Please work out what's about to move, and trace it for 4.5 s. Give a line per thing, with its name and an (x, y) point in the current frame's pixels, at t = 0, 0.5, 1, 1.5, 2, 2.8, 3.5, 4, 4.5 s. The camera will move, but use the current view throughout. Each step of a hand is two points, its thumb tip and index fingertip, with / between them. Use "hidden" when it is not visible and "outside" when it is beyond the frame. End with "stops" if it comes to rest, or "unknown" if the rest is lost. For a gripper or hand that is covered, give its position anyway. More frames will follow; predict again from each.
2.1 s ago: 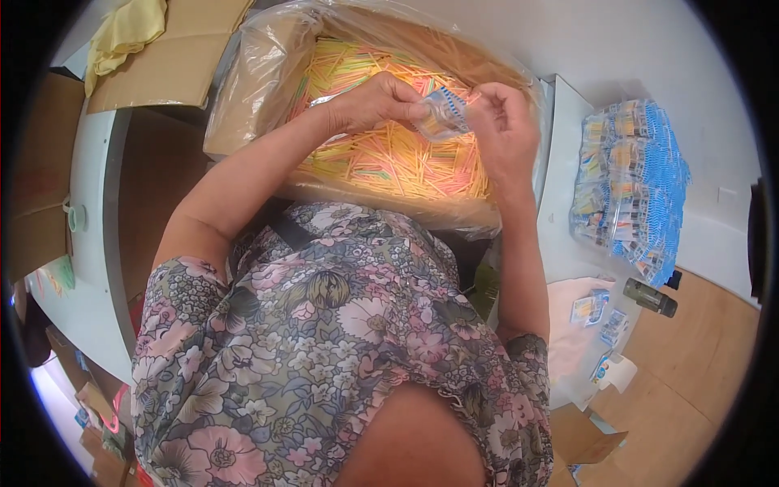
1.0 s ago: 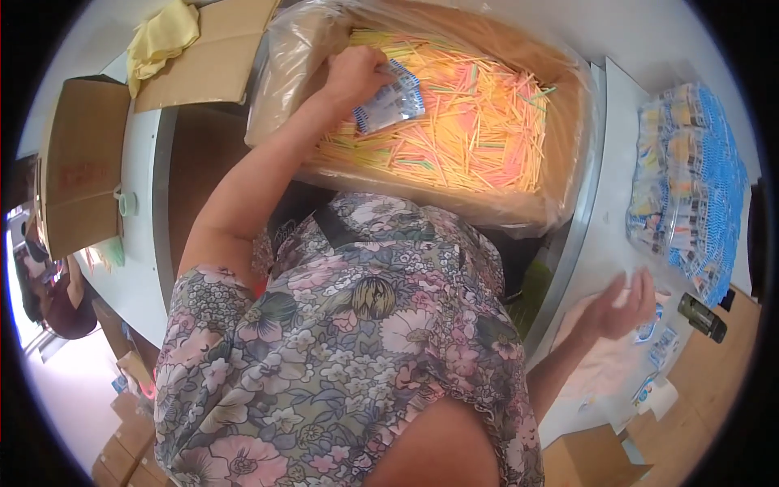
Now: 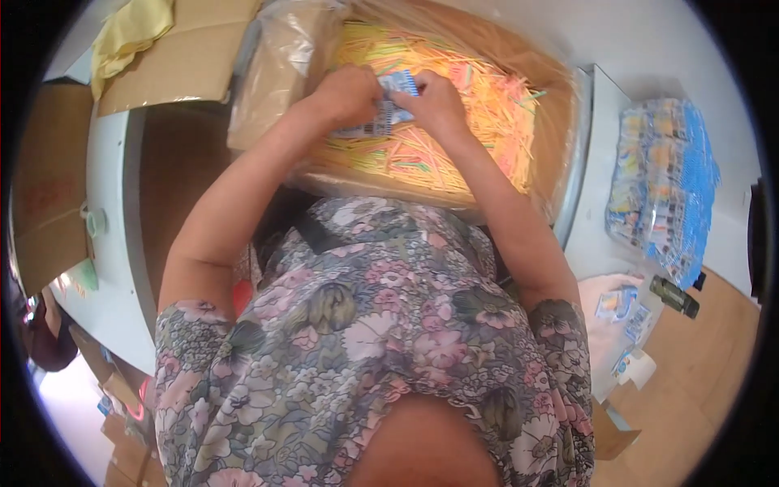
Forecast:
blue and clear plastic packet: (392, 88) (417, 59) (431, 64) (388, 27) (403, 37) (446, 130) (461, 115) (460, 118) (459, 111)
stack of blue and clear packets: (375, 119) (472, 83) (490, 115) stops
bunch of colorful thin sticks: hidden hidden hidden hidden hidden (460, 49) (453, 66) (460, 67) (459, 61)
left hand: (367, 107)/(365, 104) (417, 51)/(417, 43) (436, 52)/(437, 53) (364, 30)/(367, 38) (396, 34)/(405, 36) (444, 121)/(446, 117) (453, 107)/(461, 101) (453, 106)/(461, 102) (448, 97)/(456, 93)
right hand: (394, 96)/(413, 94) (485, 82)/(485, 73) (453, 71)/(455, 57) (432, 94)/(438, 80) (441, 82)/(440, 74) (471, 59)/(465, 67) (456, 68)/(457, 71) (462, 62)/(467, 69) (460, 58)/(469, 69)

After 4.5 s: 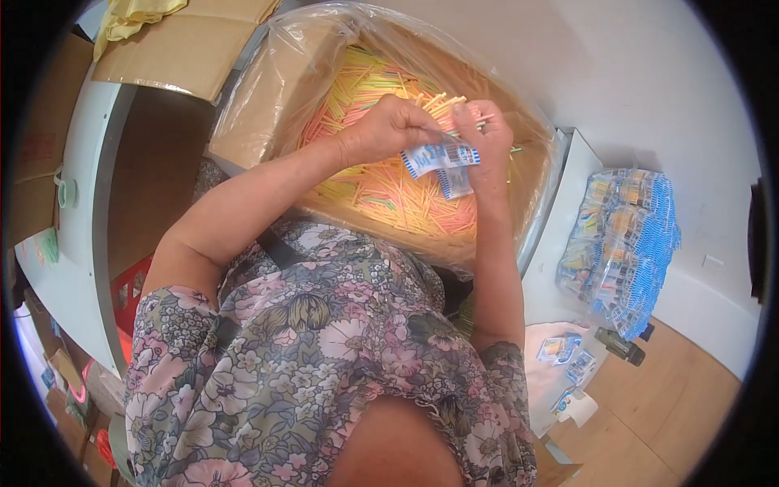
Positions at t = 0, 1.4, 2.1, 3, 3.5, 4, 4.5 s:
blue and clear plastic packet: (439, 156) (426, 146) (432, 157) (429, 156) (432, 153) (442, 164) (433, 151)
bunch of colorful thin sticks: (453, 111) (457, 194) (484, 155) (485, 135) (474, 131) hidden hidden
few yellow thin sticks: hidden (432, 95) (441, 112) (441, 112) (441, 109) (454, 118) (508, 139)
right hand: (454, 108)/(459, 120) (449, 176)/(448, 181) (485, 130)/(484, 146) (481, 115)/(484, 127) (466, 122)/(471, 127) (461, 125)/(463, 116) (520, 139)/(518, 133)

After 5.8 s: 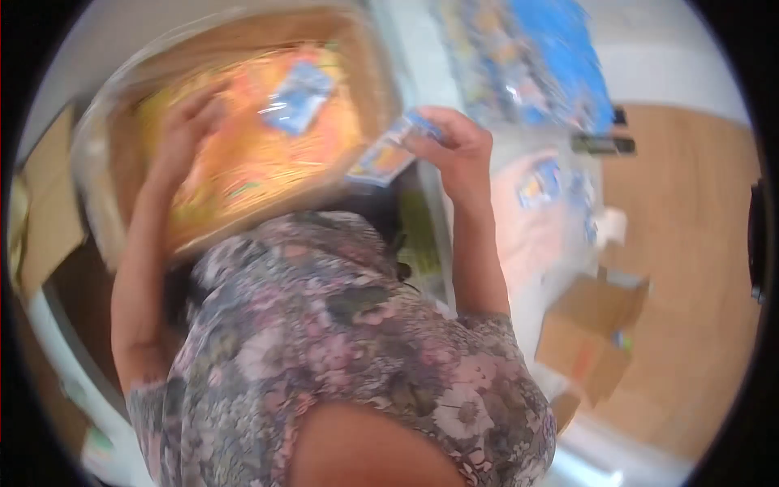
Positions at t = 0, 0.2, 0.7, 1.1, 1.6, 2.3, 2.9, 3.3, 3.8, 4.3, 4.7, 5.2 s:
blue and clear plastic packet: (392, 150) (542, 203) (530, 202) stops
bunch of colorful thin sticks: hidden hidden hidden (172, 87) (188, 89) (238, 86) (219, 81) (225, 90) (224, 88) (244, 88) (249, 82) (232, 92)
left hand: (224, 99)/(231, 75) (235, 91)/(219, 50) (253, 73)/(249, 45) (191, 83)/(197, 78) (199, 82)/(215, 92) (252, 73)/(258, 95) (221, 61)/(234, 83) (221, 62)/(238, 77) (238, 70)/(259, 71) (270, 90)/(269, 92) (255, 69)/(266, 92) (234, 69)/(262, 73)
right hand: (422, 130)/(424, 104) (555, 207)/(564, 197) (402, 144)/(400, 135) (242, 118)/(242, 112) (246, 96)/(255, 92) (250, 99)/(252, 97) (240, 107)/(247, 98) (249, 126)/(257, 136) (257, 80)/(261, 90) (242, 84)/(241, 73) (280, 81)/(277, 86) (247, 113)/(235, 55)

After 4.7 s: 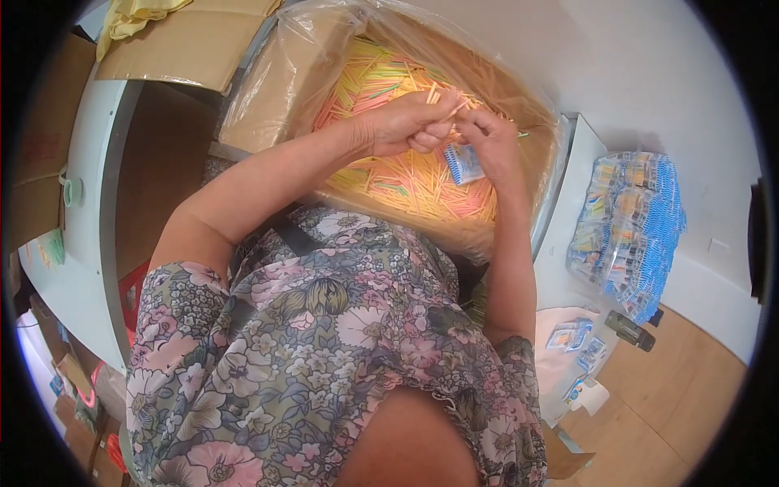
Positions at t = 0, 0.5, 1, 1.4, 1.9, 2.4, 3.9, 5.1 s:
blue and clear plastic packet: hidden hidden hidden hidden (469, 142) (479, 133) (484, 158) (569, 328)
bunch of colorful thin sticks: (441, 102) (416, 96) (430, 106) (441, 129) hidden hidden hidden hidden
left hand: (461, 100)/(454, 124) (432, 80)/(447, 101) (448, 106)/(456, 111) (431, 163)/(441, 139) (461, 142)/(461, 113) (480, 123)/(484, 123) (465, 149)/(461, 156) (453, 132)/(452, 111)
right hand: (460, 121)/(453, 121) (425, 126)/(454, 75) (417, 133)/(431, 88) (427, 117)/(435, 125) (446, 181)/(454, 187) (481, 183)/(482, 188) (481, 165)/(499, 148) (578, 326)/(590, 325)

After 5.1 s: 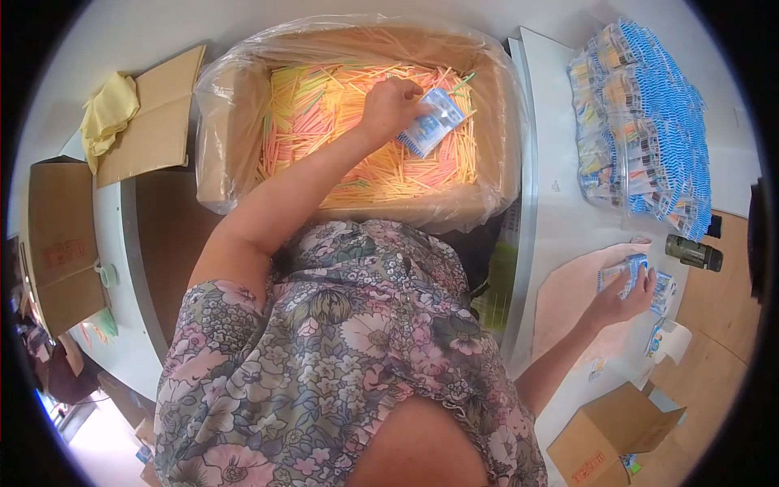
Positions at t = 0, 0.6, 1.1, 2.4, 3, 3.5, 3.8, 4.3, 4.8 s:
stack of blue and clear packets: (428, 129) (428, 129) (429, 162) (440, 127) stops
blue and clear plastic packet: (436, 116) (438, 116) (440, 121) (349, 76) (417, 144) (400, 134) (391, 118) (383, 121) (381, 125)
bunch of colorful thin sticks: hidden hidden hidden (406, 82) (391, 97) (402, 90) (407, 111) (416, 151) (434, 144)
left hand: (424, 112)/(414, 92) (422, 95)/(413, 94) (439, 144)/(438, 146) (347, 76)/(355, 79) (406, 137)/(397, 135) (401, 135)/(401, 131) (394, 105)/(392, 105) (380, 125)/(382, 121) (381, 121)/(379, 123)
right hand: (631, 270)/(644, 265) (591, 235)/(597, 225) (457, 143)/(460, 139) (403, 91)/(404, 87) (396, 88)/(400, 93) (388, 98)/(396, 97) (434, 127)/(434, 121) (403, 131)/(407, 127) (411, 152)/(417, 151)

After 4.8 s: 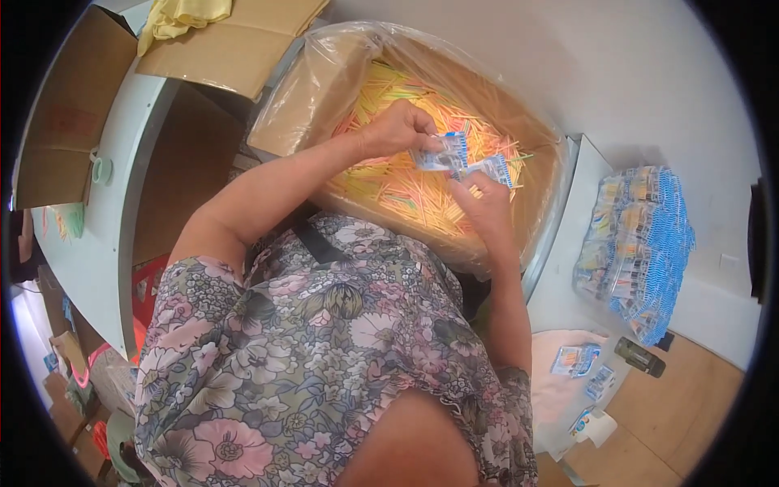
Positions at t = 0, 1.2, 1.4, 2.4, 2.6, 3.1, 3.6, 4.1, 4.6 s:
blue and clear plastic packet: (441, 152) (469, 167) (530, 285) (577, 353) stops
blue and clear plastic packet: hidden hidden hidden (477, 148) (488, 160) (413, 57) (430, 64) (435, 133) (441, 170)
left hand: (439, 148)/(436, 149) (448, 155)/(447, 154) (425, 149)/(427, 144) (467, 133)/(460, 127) (488, 150)/(490, 150) (403, 47)/(404, 51) (416, 56)/(419, 58) (436, 118)/(433, 118) (449, 155)/(448, 155)
right hand: (453, 187)/(456, 189) (467, 171)/(479, 161) (535, 288)/(543, 276) (564, 291)/(581, 286) (509, 168)/(516, 159) (429, 141)/(432, 137) (434, 145)/(432, 140) (453, 118)/(456, 124) (460, 113)/(463, 123)

